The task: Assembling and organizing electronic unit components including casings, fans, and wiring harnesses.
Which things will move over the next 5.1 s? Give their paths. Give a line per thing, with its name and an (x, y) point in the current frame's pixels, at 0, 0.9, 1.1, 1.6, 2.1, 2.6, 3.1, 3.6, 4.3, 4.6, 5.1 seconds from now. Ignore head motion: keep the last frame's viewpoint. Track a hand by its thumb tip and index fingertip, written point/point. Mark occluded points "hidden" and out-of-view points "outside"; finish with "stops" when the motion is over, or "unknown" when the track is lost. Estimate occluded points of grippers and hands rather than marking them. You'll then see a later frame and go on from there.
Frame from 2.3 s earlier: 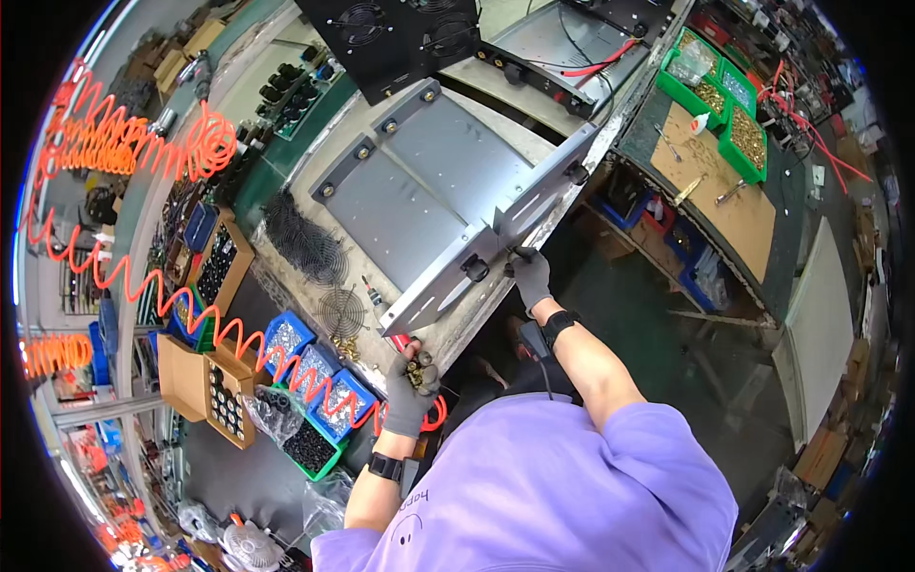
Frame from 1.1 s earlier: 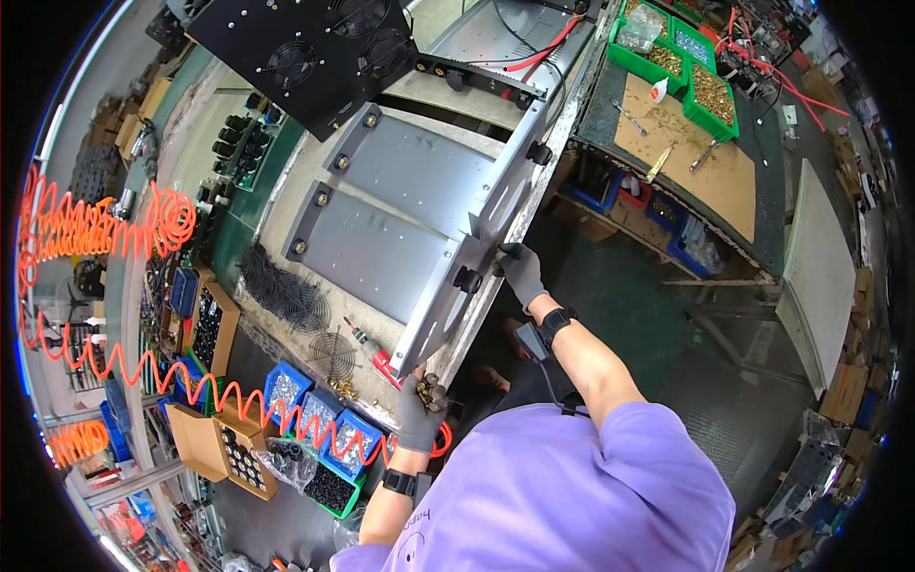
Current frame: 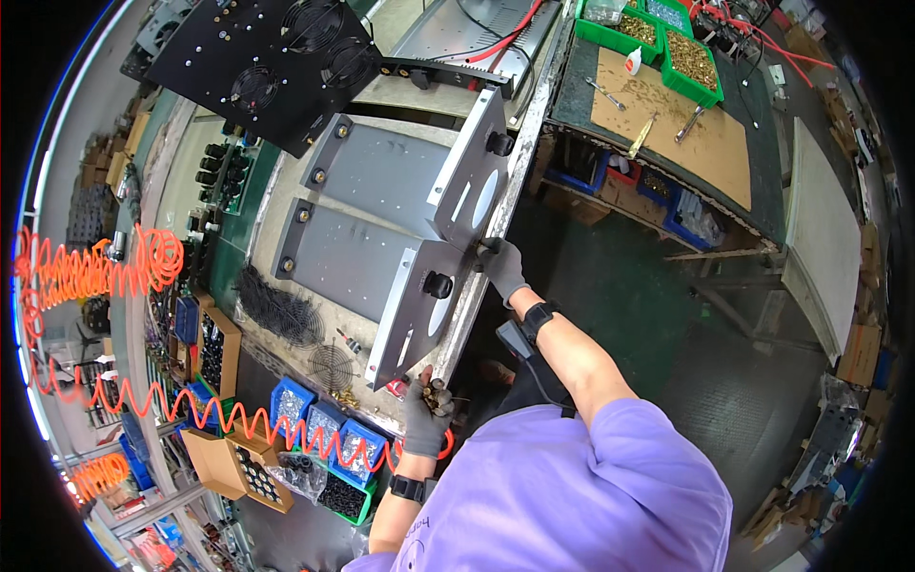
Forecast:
handful of brass bolts: (435, 398) (423, 396) (421, 384) (421, 381) (432, 387) (437, 388) (438, 388) (437, 386) (438, 390) (444, 399) (445, 410)
left hand: (419, 377)/(430, 367) (407, 371)/(419, 363) (407, 363)/(412, 364) (412, 359)/(418, 362) (425, 366)/(427, 371) (430, 369)/(434, 373) (431, 372)/(434, 374) (430, 367)/(434, 372) (428, 371)/(435, 368) (434, 378)/(444, 372) (436, 393)/(444, 387)
right hand: (479, 246)/(478, 246) (475, 278)/(476, 268) (459, 336)/(459, 326) (445, 338)/(447, 332) (454, 347)/(452, 341) (458, 349)/(457, 343) (460, 350)/(457, 345) (451, 345)/(455, 357) (461, 342)/(463, 342) (461, 345)/(465, 340) (467, 342)/(475, 335)

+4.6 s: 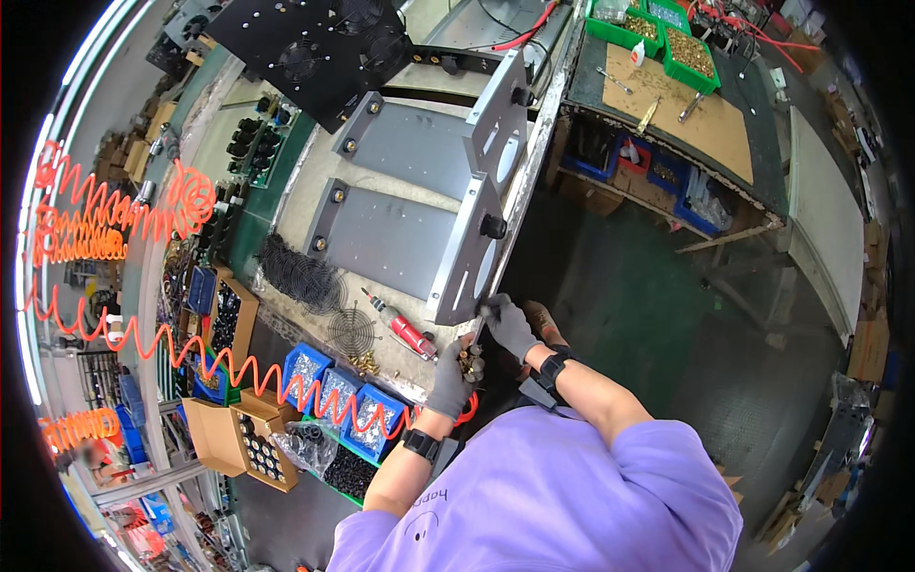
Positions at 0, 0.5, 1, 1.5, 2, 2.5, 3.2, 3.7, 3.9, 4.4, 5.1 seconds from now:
handful of brass bolts: (469, 362) (471, 374) (473, 380) (474, 379) (473, 392) (456, 453) (463, 454) (471, 453) stops
left hand: (460, 339)/(470, 333) (461, 355)/(470, 349) (459, 360)/(469, 354) (462, 360)/(471, 355) (459, 371)/(470, 365) (441, 440)/(449, 429) (446, 444)/(451, 433) (453, 442)/(457, 433) stops
right hand: (488, 309)/(491, 306) (494, 305)/(502, 299) (498, 301)/(503, 307) (497, 302)/(499, 296) (498, 325)/(516, 323) (390, 333)/(374, 318) (365, 326)/(348, 323) (386, 365)/(366, 357) (396, 370)/(369, 354) (370, 359)/(357, 353) (371, 360)/(371, 350)

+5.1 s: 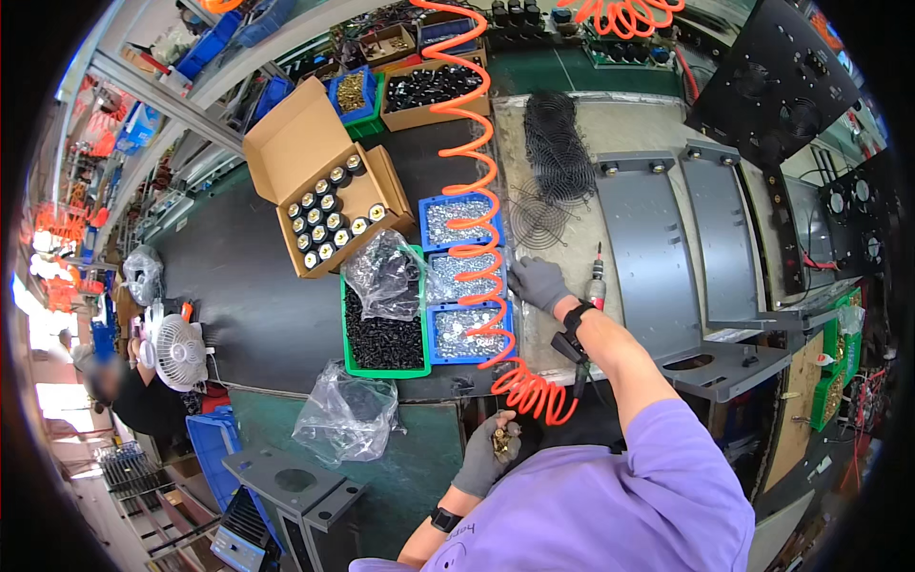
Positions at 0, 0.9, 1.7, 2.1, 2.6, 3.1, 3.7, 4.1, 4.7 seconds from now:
handful of brass bolts: (503, 440) (511, 433) hidden hidden hidden (548, 274) stops
small bunch of brass screws: hidden (553, 267) hidden hidden (821, 406) (842, 363) hidden hidden hidden
left hand: (500, 420)/(510, 416) (511, 411)/(520, 409) (533, 272)/(534, 277) (519, 244)/(506, 233) (491, 258)/(492, 250) (500, 283)/(492, 275) (485, 290)/(487, 256) (708, 419)/(684, 418) (744, 432)/(742, 418)
right hand: (510, 277)/(517, 270) (558, 256)/(549, 266) (572, 354)/(570, 347) (742, 443)/(732, 440) (823, 403)/(822, 397) (845, 357)/(841, 363) (856, 372)/(851, 366) (720, 449)/(718, 418) (726, 447)/(734, 437)

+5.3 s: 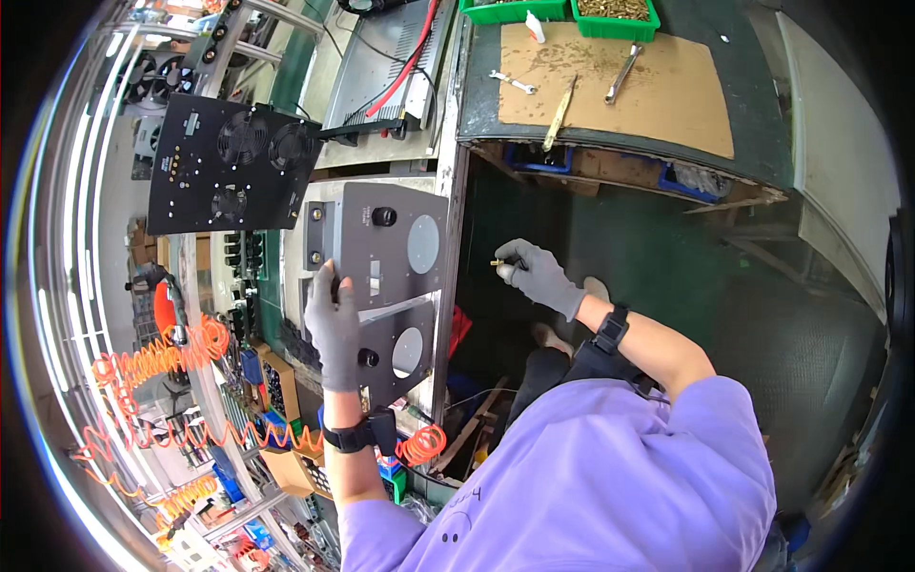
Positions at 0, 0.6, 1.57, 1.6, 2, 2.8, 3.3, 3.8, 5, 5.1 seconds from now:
orange coiled air hose: (243, 436) (243, 436) (243, 436) (243, 436) (243, 436) (243, 436) (243, 436) (243, 436) (325, 429) (323, 429)
single brass bolt: (497, 263) (453, 276) (445, 275) (446, 275) (447, 280) (445, 277) (447, 279) (447, 278) hidden hidden
left hand: (341, 283)/(330, 263) (357, 273)/(349, 282) (358, 272)/(349, 284) (358, 272)/(350, 284) (361, 273)/(352, 284) (360, 272)/(352, 285) (362, 269)/(354, 285) (361, 283)/(348, 275) (440, 428)/(448, 422) (442, 428)/(453, 425)
right hand: (503, 270)/(502, 257) (458, 278)/(461, 275) (449, 272)/(455, 276) (450, 270)/(456, 275) (454, 282)/(457, 279) (451, 277)/(454, 275) (452, 277)/(456, 276) (456, 273)/(460, 280) (445, 401)/(447, 381) (426, 403)/(428, 382)

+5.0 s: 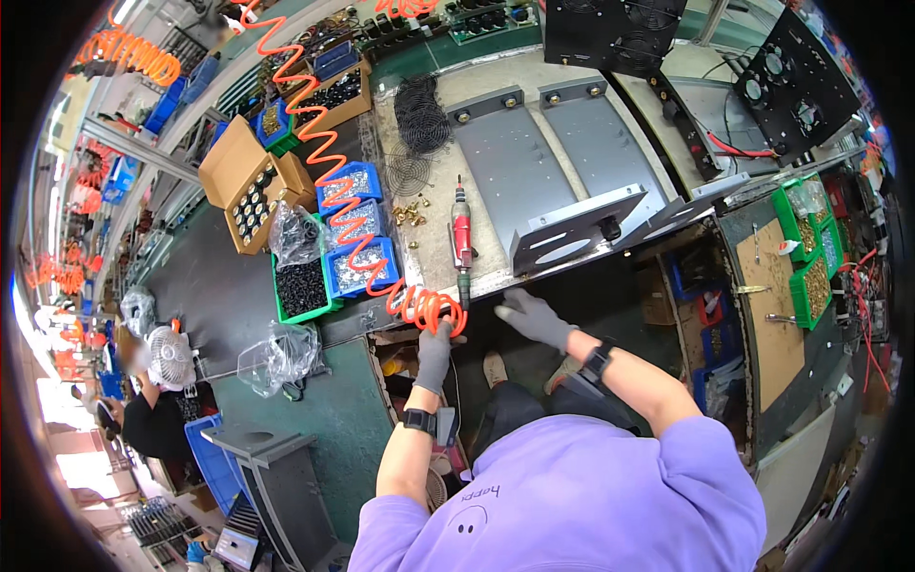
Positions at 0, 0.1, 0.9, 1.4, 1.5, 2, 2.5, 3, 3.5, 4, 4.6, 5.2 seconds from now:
red pneumatic screwdriver: (462, 233) (462, 233) (537, 336) (553, 335) (551, 332) (550, 333) (548, 325) (586, 336) (642, 308) (643, 303) stops
orange coiled air hose: (337, 179) (338, 177) (354, 209) (417, 176) (399, 192) (412, 173) (389, 215) (433, 173) (469, 177) stops
left hand: (445, 316)/(452, 319) (453, 319)/(455, 327) (515, 283)/(504, 258) (517, 264)/(515, 255) (517, 265)/(515, 256) (514, 267)/(511, 255) (514, 263)/(514, 253) (494, 269)/(486, 264) (622, 241)/(611, 216) (625, 226)/(616, 217) (621, 226)/(613, 217) (616, 227)/(611, 216)
right hand: (501, 309)/(510, 296) (475, 287)/(490, 276) (519, 356)/(529, 351) (528, 352)/(544, 341) (526, 349)/(543, 339) (525, 345)/(536, 335) (527, 340)/(540, 330) (559, 348)/(575, 341) (615, 322)/(624, 318) (614, 319)/(622, 313) (617, 321)/(620, 317) (620, 317)/(627, 309)

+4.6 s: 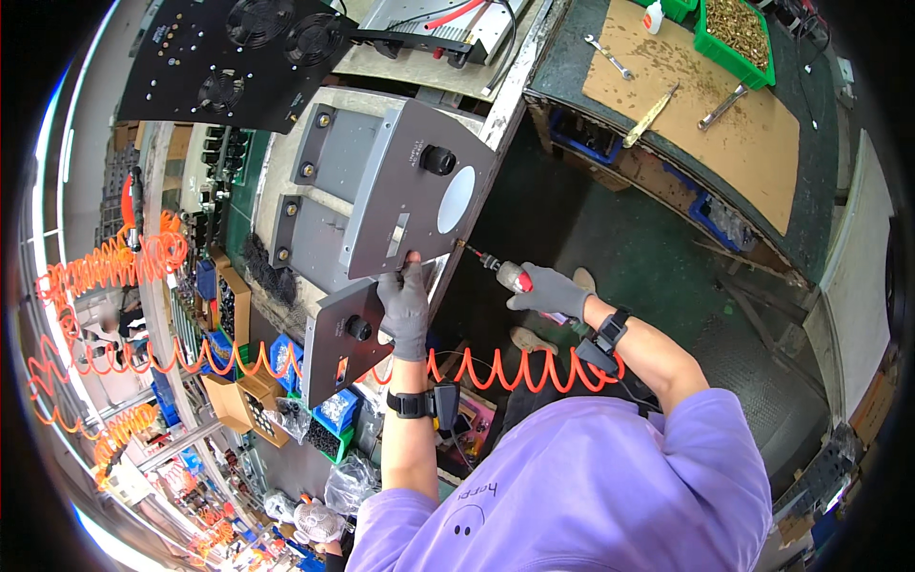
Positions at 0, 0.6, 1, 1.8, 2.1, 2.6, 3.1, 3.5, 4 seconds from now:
red pneumatic screwdriver: (519, 280) (515, 273) (514, 271) (513, 225) (509, 223) (509, 219) (498, 282) (466, 323) (457, 322)
orange coiled air hose: (286, 360) (284, 366) (285, 361) (277, 366) (271, 368) (263, 367) (256, 372) (250, 372) (243, 359)
left hand: (413, 254)/(407, 246) (414, 255)/(406, 245) (415, 253)/(405, 243) (375, 231)/(342, 205) (360, 220)/(342, 199) (358, 207)/(349, 201) (327, 300)/(302, 269) (315, 341)/(304, 321) (320, 330)/(312, 315)
right hand: (515, 304)/(527, 284) (517, 295)/(527, 272) (516, 293)/(525, 269) (504, 252)/(523, 224) (501, 249)/(518, 223) (502, 244)/(516, 219) (492, 311)/(503, 273) (462, 352)/(473, 316) (453, 348)/(465, 311)

